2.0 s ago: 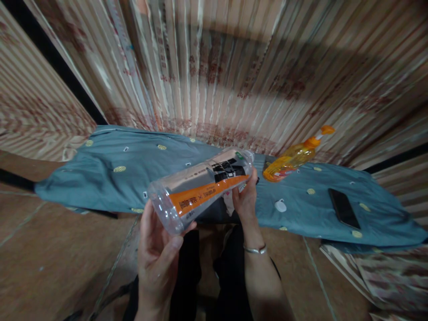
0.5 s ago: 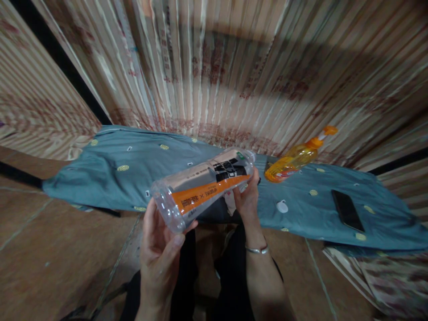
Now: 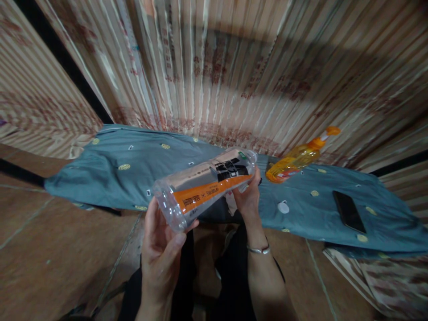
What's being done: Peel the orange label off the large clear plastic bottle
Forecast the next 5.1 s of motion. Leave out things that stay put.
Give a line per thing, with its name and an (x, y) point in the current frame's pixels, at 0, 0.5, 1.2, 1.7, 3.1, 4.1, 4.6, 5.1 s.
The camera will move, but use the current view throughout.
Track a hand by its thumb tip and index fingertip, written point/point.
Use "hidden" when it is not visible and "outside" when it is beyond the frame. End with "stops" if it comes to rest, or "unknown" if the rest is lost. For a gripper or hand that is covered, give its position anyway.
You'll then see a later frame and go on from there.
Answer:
right hand: (232, 184)/(255, 165) (232, 184)/(255, 167) (233, 184)/(246, 173) (233, 183)/(244, 174) stops

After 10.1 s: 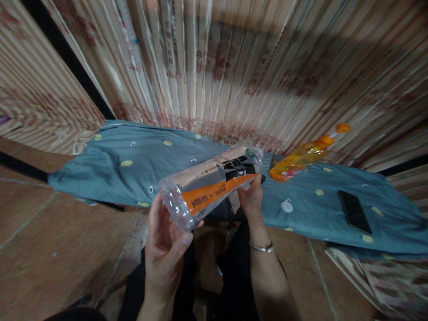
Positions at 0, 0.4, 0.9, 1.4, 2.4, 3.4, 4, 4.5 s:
right hand: (236, 180)/(248, 173) (235, 182)/(249, 171) (255, 178)/(254, 167) unknown

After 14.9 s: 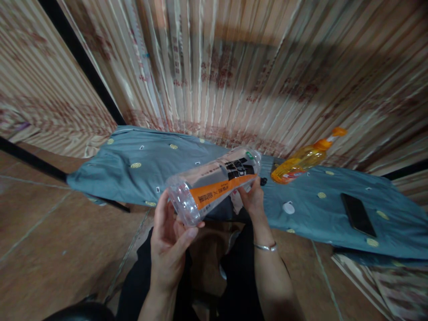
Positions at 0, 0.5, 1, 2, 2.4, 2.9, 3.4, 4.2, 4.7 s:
left hand: (195, 224)/(169, 189) (195, 224)/(169, 189) (195, 224)/(169, 188) (192, 223)/(166, 187) (186, 216)/(165, 183) (186, 216)/(169, 185) (189, 223)/(166, 187) (189, 230)/(168, 194) (189, 231)/(164, 192)

